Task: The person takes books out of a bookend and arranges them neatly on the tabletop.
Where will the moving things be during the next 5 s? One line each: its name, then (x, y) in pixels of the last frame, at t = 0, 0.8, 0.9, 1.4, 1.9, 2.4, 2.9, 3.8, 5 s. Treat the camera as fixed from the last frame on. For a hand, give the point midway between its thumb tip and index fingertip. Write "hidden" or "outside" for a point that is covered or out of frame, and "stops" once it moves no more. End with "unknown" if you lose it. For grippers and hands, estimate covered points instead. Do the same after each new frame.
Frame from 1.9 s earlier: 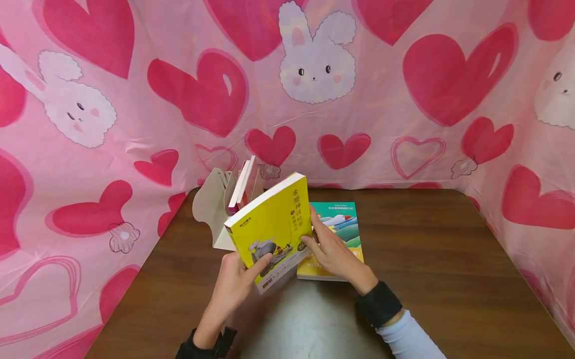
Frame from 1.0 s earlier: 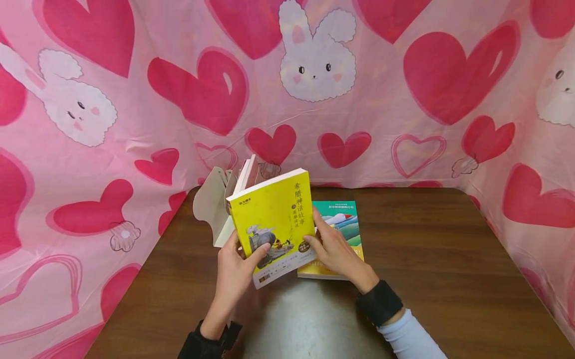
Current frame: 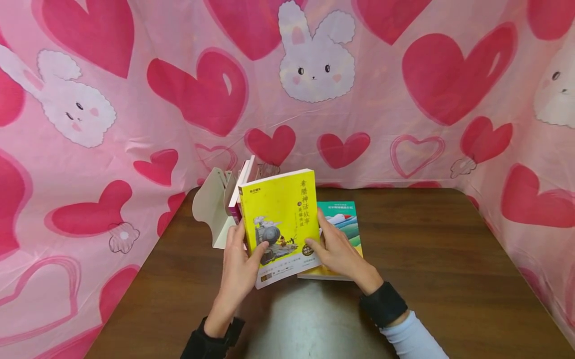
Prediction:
yellow book: (282, 227) (291, 226) (292, 226) (298, 225) (302, 223) (306, 223) (312, 223) (320, 223) (330, 226)
left hand: (261, 230) (267, 230) (267, 229) (270, 227) (273, 225) (277, 222) (283, 221) (294, 221) (306, 224)
right hand: (306, 225) (317, 226) (318, 226) (319, 228) (326, 226) (330, 226) (331, 227) (340, 228) (350, 232)

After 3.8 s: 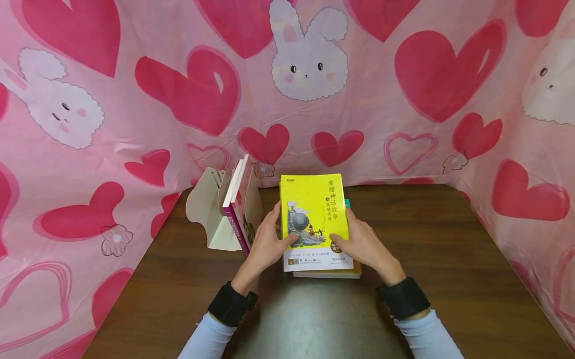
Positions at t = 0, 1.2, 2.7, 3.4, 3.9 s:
yellow book: (314, 221) (325, 224) (327, 230) stops
left hand: (289, 220) (301, 223) (304, 229) stops
right hand: (335, 226) (345, 230) (343, 235) stops

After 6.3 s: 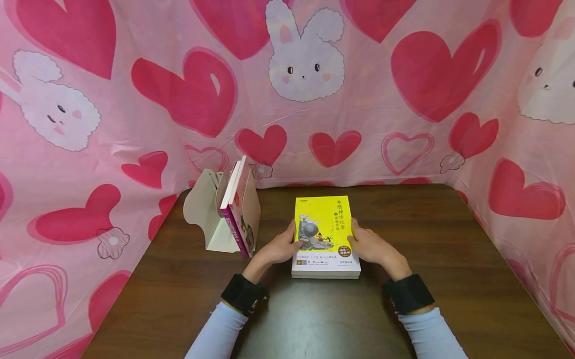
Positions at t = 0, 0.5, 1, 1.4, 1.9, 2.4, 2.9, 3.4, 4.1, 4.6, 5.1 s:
left hand: (300, 232) (297, 239) (288, 247) (272, 257) (248, 256) (234, 238) (237, 231) stops

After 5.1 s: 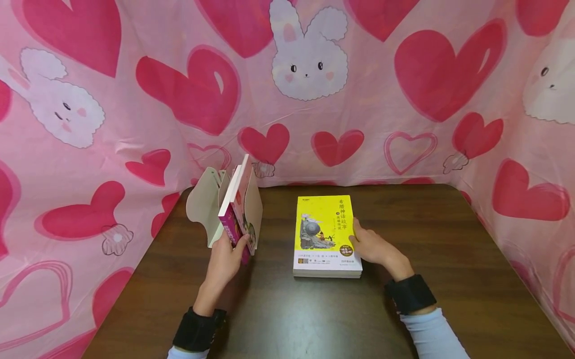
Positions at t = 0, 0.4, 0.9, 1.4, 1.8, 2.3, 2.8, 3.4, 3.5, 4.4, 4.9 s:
magenta book: (233, 212) (232, 215) (230, 217) (229, 219) (227, 221) (225, 223) (224, 225) (223, 230) (222, 231) (222, 239) (222, 244)
left hand: (243, 230) (240, 232) (236, 232) (234, 234) (232, 237) (229, 241) (227, 244) (227, 250) (226, 252) (223, 264) (222, 270)

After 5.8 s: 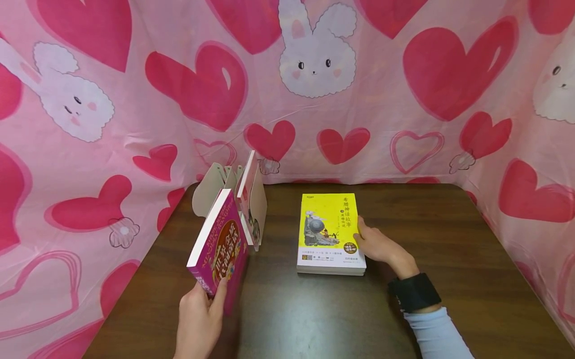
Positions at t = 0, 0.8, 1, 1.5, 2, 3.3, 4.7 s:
magenta book: (222, 250) (227, 253) (229, 252) (238, 248) (249, 243) (260, 231) (262, 225)
left hand: (221, 277) (223, 282) (225, 282) (231, 277) (240, 270) (246, 248) (245, 241)
right hand: (356, 229) (356, 229) (356, 230) (356, 229) (357, 229) (355, 227) (317, 211)

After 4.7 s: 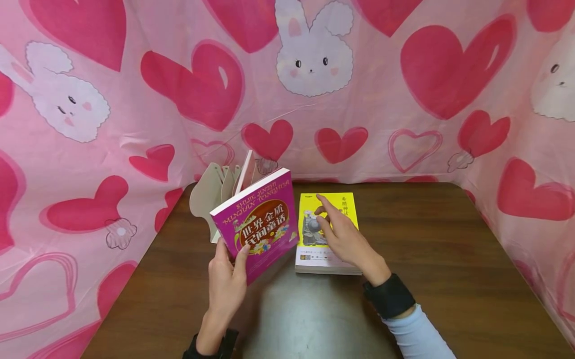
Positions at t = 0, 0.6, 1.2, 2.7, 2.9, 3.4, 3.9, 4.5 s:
magenta book: (260, 225) (266, 227) (268, 226) (277, 218) (279, 216) (285, 215) (292, 216) (296, 215)
left hand: (243, 242) (249, 240) (250, 238) (245, 226) (247, 224) (254, 220) (260, 218) (266, 216)
right hand: (315, 210) (301, 213) (299, 216) (306, 214) (308, 214) (314, 214) (321, 214) (326, 215)

